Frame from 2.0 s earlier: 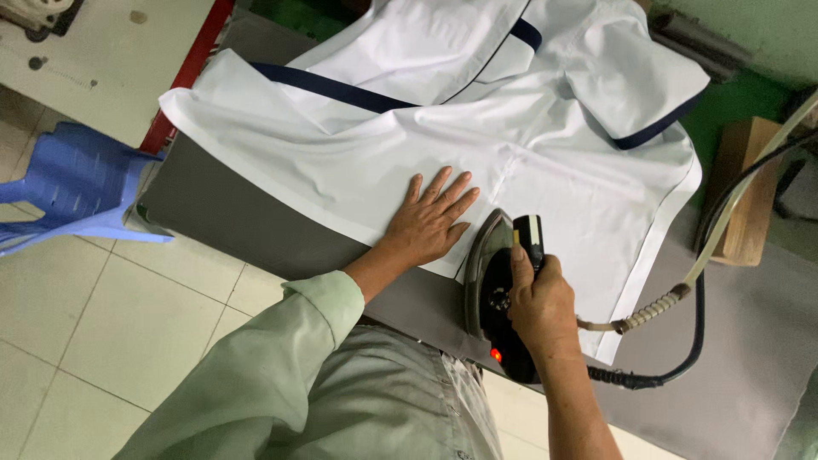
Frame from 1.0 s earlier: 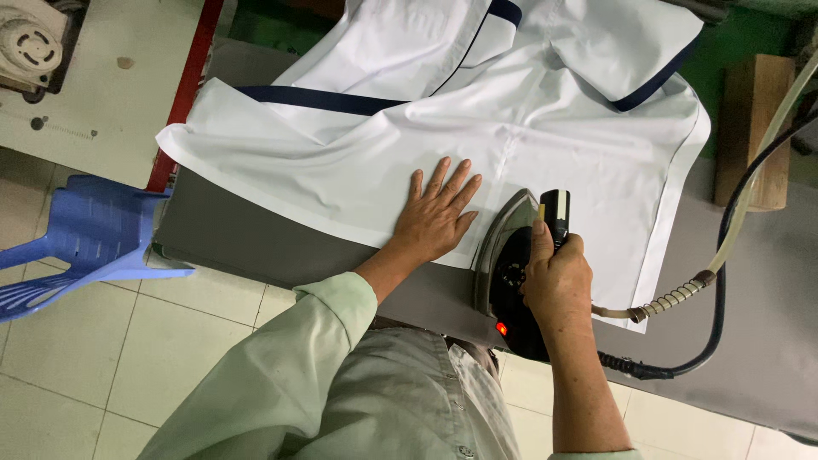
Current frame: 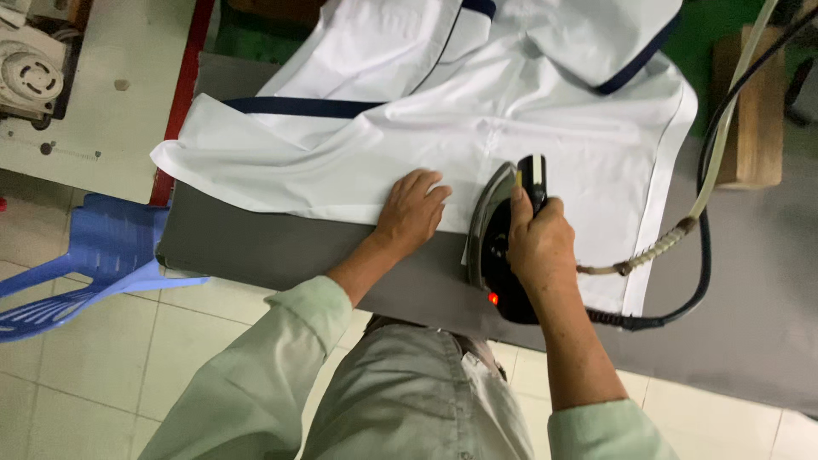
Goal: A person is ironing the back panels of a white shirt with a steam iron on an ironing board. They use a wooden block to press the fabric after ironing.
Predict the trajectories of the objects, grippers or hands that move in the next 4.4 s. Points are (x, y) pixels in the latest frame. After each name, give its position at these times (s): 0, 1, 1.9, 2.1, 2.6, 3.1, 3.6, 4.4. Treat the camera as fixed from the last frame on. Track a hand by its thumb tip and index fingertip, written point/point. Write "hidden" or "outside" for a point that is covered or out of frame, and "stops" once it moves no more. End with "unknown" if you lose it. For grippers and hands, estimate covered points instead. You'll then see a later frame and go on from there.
black and steel steam iron: (509, 240) (493, 268) stops
left hand: (441, 211)/(449, 197) (479, 213)/(493, 176) stops
right hand: (522, 196)/(537, 222) (530, 232)/(532, 267) (529, 233)/(528, 266) stops

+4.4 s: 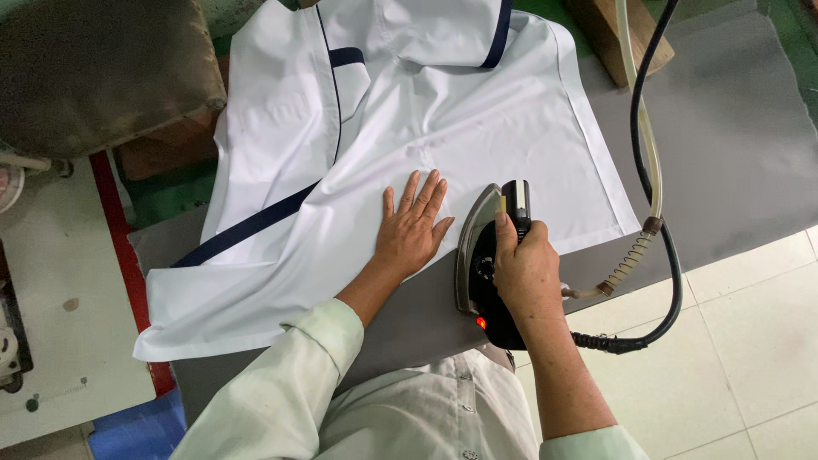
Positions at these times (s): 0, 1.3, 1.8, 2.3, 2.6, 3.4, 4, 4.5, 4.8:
black and steel steam iron: (497, 264) (522, 258) (536, 259) (534, 243) (526, 260) (560, 206) (578, 227) (589, 250) (590, 250)
left hand: (452, 226)/(445, 189) (455, 311)/(461, 284) (507, 304)/(487, 261) (510, 309)/(485, 263) (489, 303)/(476, 266) (508, 294)/(485, 250) (508, 291)/(487, 252) (587, 281)/(576, 249) (592, 281)/(573, 251)
right hand: (504, 219)/(519, 246) (516, 216)/(540, 235) (522, 226)/(545, 238) (515, 209)/(537, 219) (506, 227)/(529, 237) (563, 150)/(584, 173) (577, 170)/(592, 204) (586, 207)/(602, 231) (586, 209)/(601, 231)

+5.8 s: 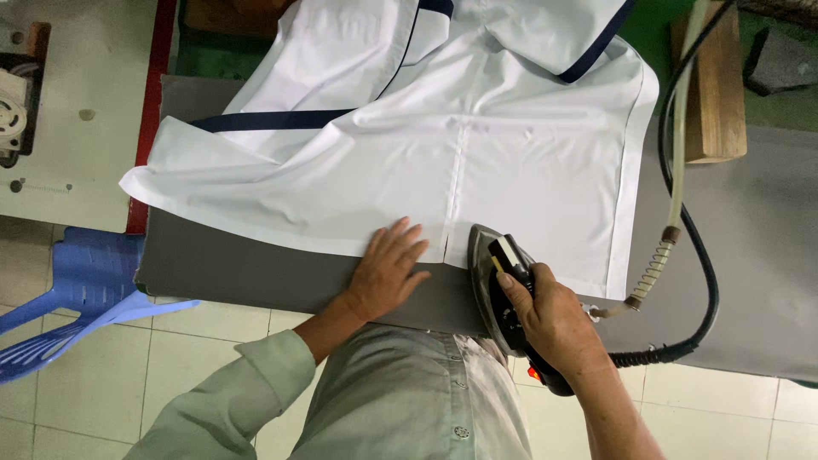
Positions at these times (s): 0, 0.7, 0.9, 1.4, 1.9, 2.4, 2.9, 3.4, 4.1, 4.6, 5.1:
black and steel steam iron: (514, 300) (501, 288) (493, 285) (505, 298) (550, 287) (569, 307) (568, 342) (655, 375) (655, 272) (674, 248) (696, 287)
left hand: (429, 279)/(429, 247) (431, 211)/(420, 208) (430, 214)/(423, 206) (448, 285)/(455, 248) (459, 315)/(461, 261) (458, 315)/(465, 265) (456, 311)/(463, 264) (501, 278)/(501, 226) (522, 261)/(506, 211) (523, 260)/(511, 211) (734, 143)/(690, 132)
right hand: (505, 283)/(522, 295) (480, 288)/(500, 287) (465, 284)/(489, 281) (485, 288)/(510, 298) (569, 243)/(579, 273) (597, 266)/(592, 306) (592, 316)/(594, 346) (673, 353)/(684, 390) (685, 226)/(685, 269) (683, 212)/(693, 245) (677, 321)/(690, 300)

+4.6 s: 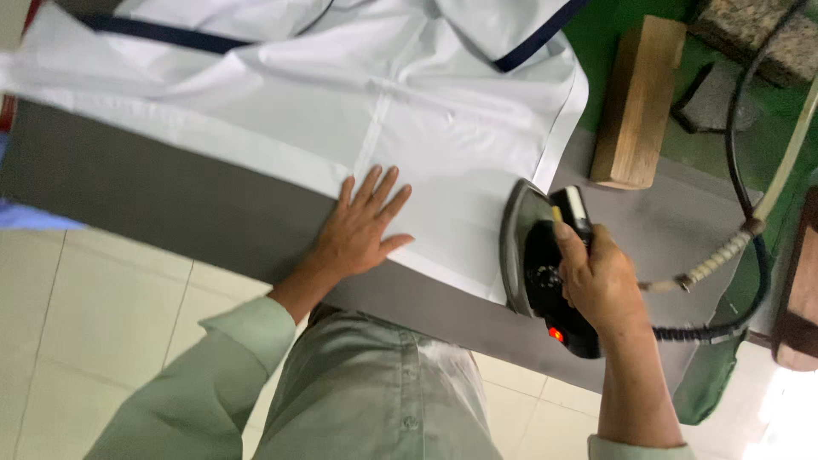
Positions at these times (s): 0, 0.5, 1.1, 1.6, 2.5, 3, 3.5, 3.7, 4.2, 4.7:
black and steel steam iron: (546, 264) (558, 306) (573, 327) (556, 331) (412, 283) (441, 304) (494, 279) (487, 286) (518, 286) (552, 300)
wooden pressing block: (638, 103) (638, 103) (608, 157) (431, 246) (326, 224) (328, 224) (393, 220) (389, 219) (386, 221) (384, 207)
left hand: (413, 246)/(410, 193) (635, 172)/(602, 151) (578, 215)/(629, 161) (416, 298)/(440, 254) (335, 268)/(319, 230) (345, 258)/(327, 215) (401, 257)/(403, 217) (400, 253)/(401, 210) (398, 252)/(398, 210) (400, 238)/(392, 196)
right hand: (560, 230)/(565, 265) (528, 335)/(552, 318) (539, 356)/(567, 346) (545, 353)/(572, 351) (378, 311)/(410, 295) (405, 314)/(440, 315) (495, 248)/(515, 266) (486, 253)/(508, 273) (546, 246)/(554, 278) (578, 258)/(580, 305)

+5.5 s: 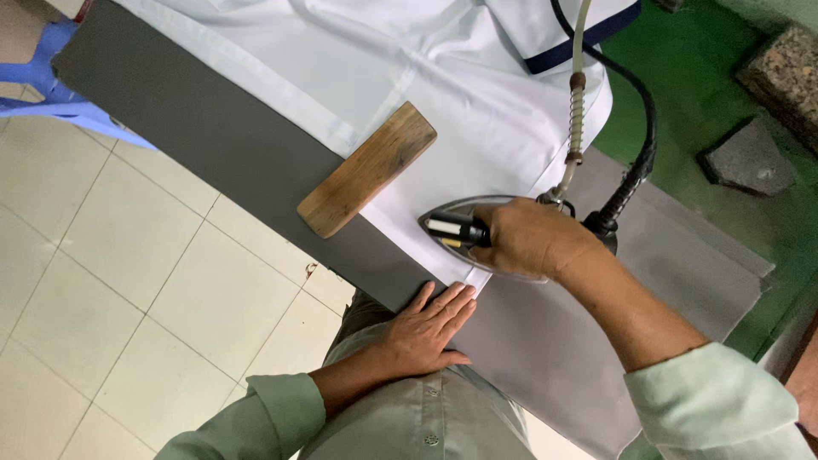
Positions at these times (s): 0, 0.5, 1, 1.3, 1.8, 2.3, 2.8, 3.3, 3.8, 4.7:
black and steel steam iron: (488, 235) (482, 294) (501, 347) (552, 397) (713, 272) (721, 246) (728, 250) (715, 247) stops
wooden pressing block: (367, 170) (367, 169) (480, 220) (510, 241) (527, 233) (528, 224) (510, 233) (511, 219) (488, 213) (496, 222)
left hand: (470, 368)/(477, 309) (371, 226)/(361, 170) (487, 251)/(499, 195) (519, 276)/(536, 229) (535, 261)/(552, 208) (540, 249)/(555, 196) (523, 260)/(536, 208) (524, 247)/(537, 193) (500, 240)/(515, 187) (390, 224)/(384, 180)
right hand: (469, 261)/(478, 245) (462, 331)/(470, 315) (474, 368)/(497, 360) (539, 408)/(563, 412) (789, 236)/(745, 269) (807, 206)/(776, 245) (729, 237)/(796, 225) (682, 252)/(744, 234) (737, 238)/outside (465, 235)/(528, 199)

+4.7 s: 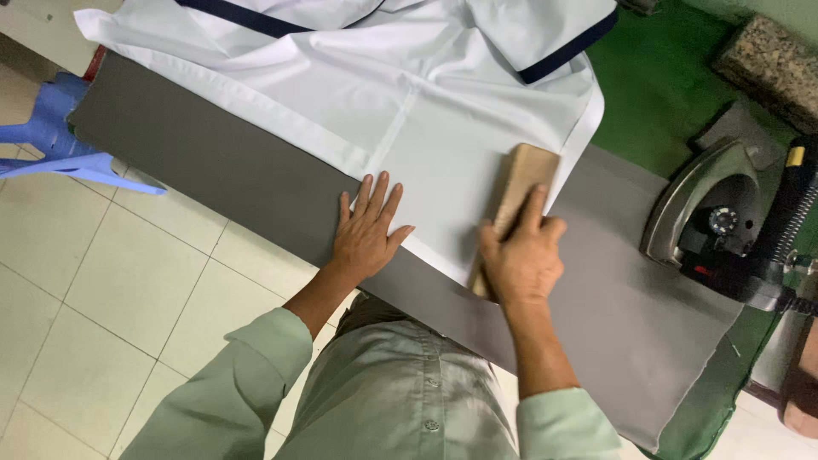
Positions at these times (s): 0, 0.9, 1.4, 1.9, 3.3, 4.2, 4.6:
black and steel steam iron: (718, 224) (718, 224) (718, 224) (719, 229) (434, 221) (483, 250) (486, 254)
wooden pressing block: (514, 220) (480, 261) (570, 177) (576, 189) stops
left hand: (411, 233)/(402, 192) (408, 236)/(396, 192) (465, 285)/(472, 240) (471, 334)/(474, 283) (418, 192)/(435, 151) (430, 218)/(459, 187) (430, 218)/(459, 185)
right hand: (486, 235)/(542, 195) (456, 276)/(501, 236) (554, 210)/(575, 154) (760, 174)/(777, 197) (453, 189)/(446, 222) (503, 220)/(488, 240) (504, 223)/(488, 246)

